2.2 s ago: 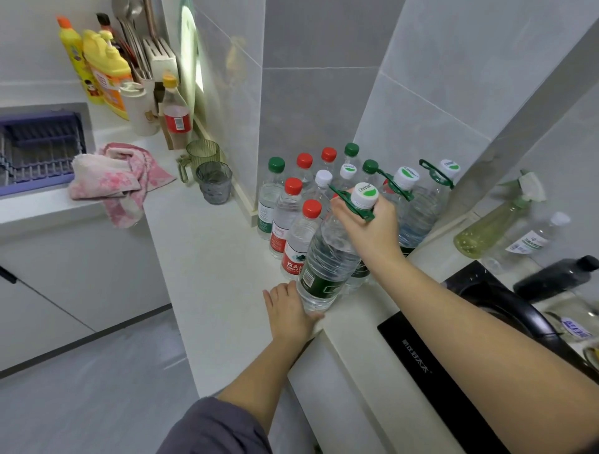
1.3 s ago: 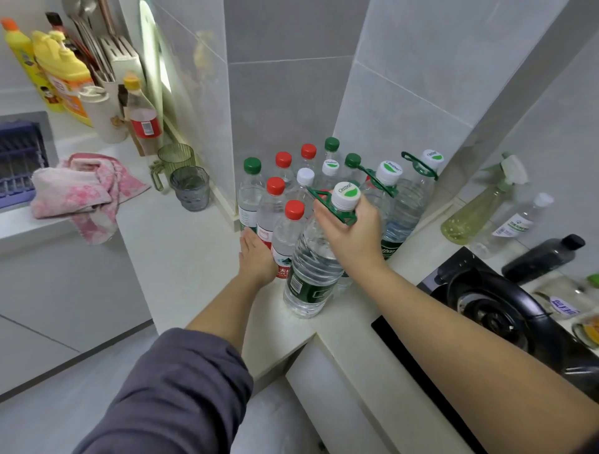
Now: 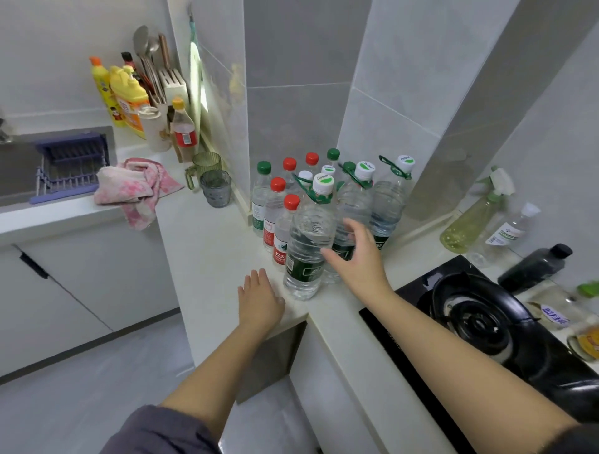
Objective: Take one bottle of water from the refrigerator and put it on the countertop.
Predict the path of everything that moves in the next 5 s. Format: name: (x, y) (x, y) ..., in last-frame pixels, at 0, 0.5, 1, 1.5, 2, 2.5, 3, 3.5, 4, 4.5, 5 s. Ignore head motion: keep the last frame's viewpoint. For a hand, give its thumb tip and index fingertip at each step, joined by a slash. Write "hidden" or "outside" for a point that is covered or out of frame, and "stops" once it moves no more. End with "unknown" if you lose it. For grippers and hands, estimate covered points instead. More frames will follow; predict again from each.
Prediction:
left hand: (277, 294)/(259, 269) (250, 382)/(219, 337) unknown
right hand: (321, 249)/(341, 220) (306, 350)/(310, 302) outside unknown

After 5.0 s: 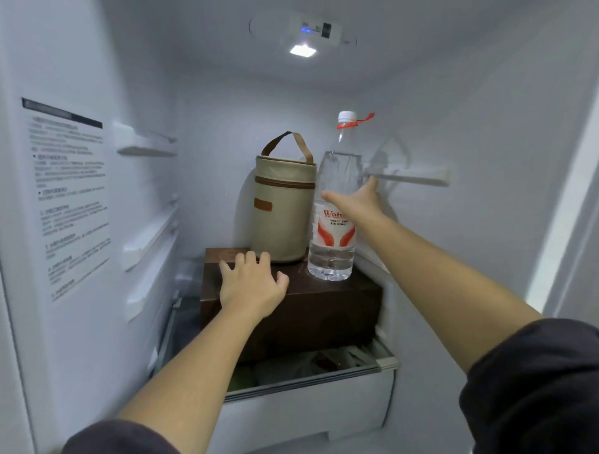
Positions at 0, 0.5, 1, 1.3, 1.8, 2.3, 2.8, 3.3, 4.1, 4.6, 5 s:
Wahaha water bottle with red label and red handle: (337, 204) (342, 204) (345, 208) (361, 210) (396, 237) outside hidden hidden hidden hidden hidden
left hand: (281, 270)/(266, 256) (281, 268)/(267, 255) (320, 254)/(287, 231) (370, 279)/(333, 236) (392, 313)/(355, 251) outside/(498, 388) unknown
right hand: (323, 193)/(367, 178) (329, 151)/(355, 149) (339, 126)/(350, 122) (367, 123)/(377, 124) (422, 157)/(421, 152) unknown

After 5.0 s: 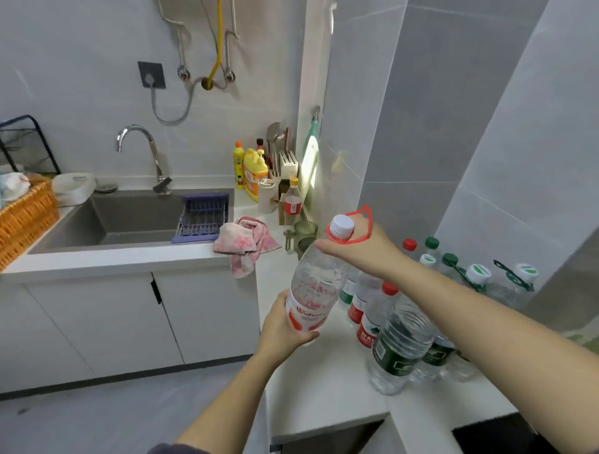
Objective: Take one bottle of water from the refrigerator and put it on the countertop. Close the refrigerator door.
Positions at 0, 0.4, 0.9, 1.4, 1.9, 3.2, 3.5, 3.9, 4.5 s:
Wahaha water bottle with red label and red handle: (317, 281) (328, 275) (338, 273) (339, 275) (339, 282) hidden hidden hidden hidden
left hand: (321, 335)/(302, 294) (337, 319)/(319, 293) (345, 315)/(331, 288) (345, 320)/(328, 293) (291, 317)/(270, 280) unknown
right hand: (315, 241)/(336, 244) (334, 252)/(352, 246) (345, 248)/(344, 241) (350, 250)/(359, 215) (344, 258)/(340, 213) unknown

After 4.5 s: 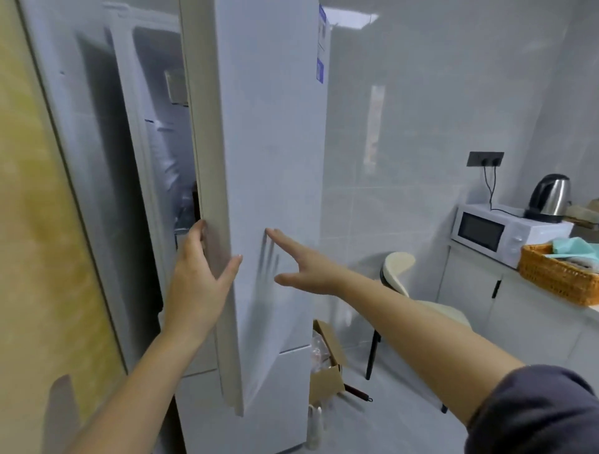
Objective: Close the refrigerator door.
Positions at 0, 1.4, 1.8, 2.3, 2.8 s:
white refrigerator door: (262, 183) (220, 155) stops
left hand: (240, 253)/(201, 217) (142, 205)/(134, 202) (142, 202)/(135, 199) (143, 200)/(137, 198) (186, 225)/(167, 189)
right hand: (278, 278)/(269, 229) (223, 222)/(200, 190) (225, 223)/(200, 192) (223, 224)/(200, 191) (248, 233)/(237, 202)

